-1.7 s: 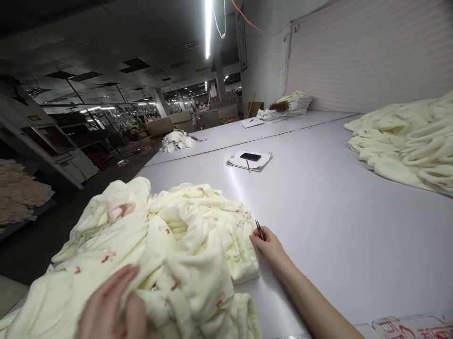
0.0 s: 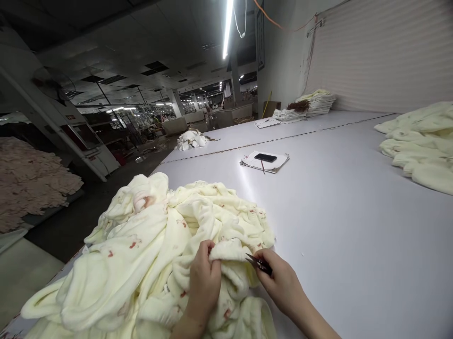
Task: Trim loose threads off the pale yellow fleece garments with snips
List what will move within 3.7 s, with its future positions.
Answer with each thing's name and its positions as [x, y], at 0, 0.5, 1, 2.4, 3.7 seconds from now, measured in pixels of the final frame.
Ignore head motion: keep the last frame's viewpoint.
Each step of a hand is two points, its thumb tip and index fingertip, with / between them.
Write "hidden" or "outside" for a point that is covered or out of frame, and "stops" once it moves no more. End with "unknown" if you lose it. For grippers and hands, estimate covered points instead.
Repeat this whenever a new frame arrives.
black thread snips: [259, 264] [239, 263] [248, 260] [280, 220] [249, 243]
pale yellow fleece garment with red prints: [223, 264] [222, 262] [218, 264] [207, 262] [220, 265]
left hand: [216, 259]/[220, 250] [227, 266]/[227, 255] [227, 257]/[225, 249] [199, 304]/[197, 292] [236, 249]/[242, 244]
right hand: [259, 267]/[254, 266] [239, 263]/[232, 257] [249, 262]/[245, 270] [271, 224]/[277, 224] [249, 245]/[245, 247]

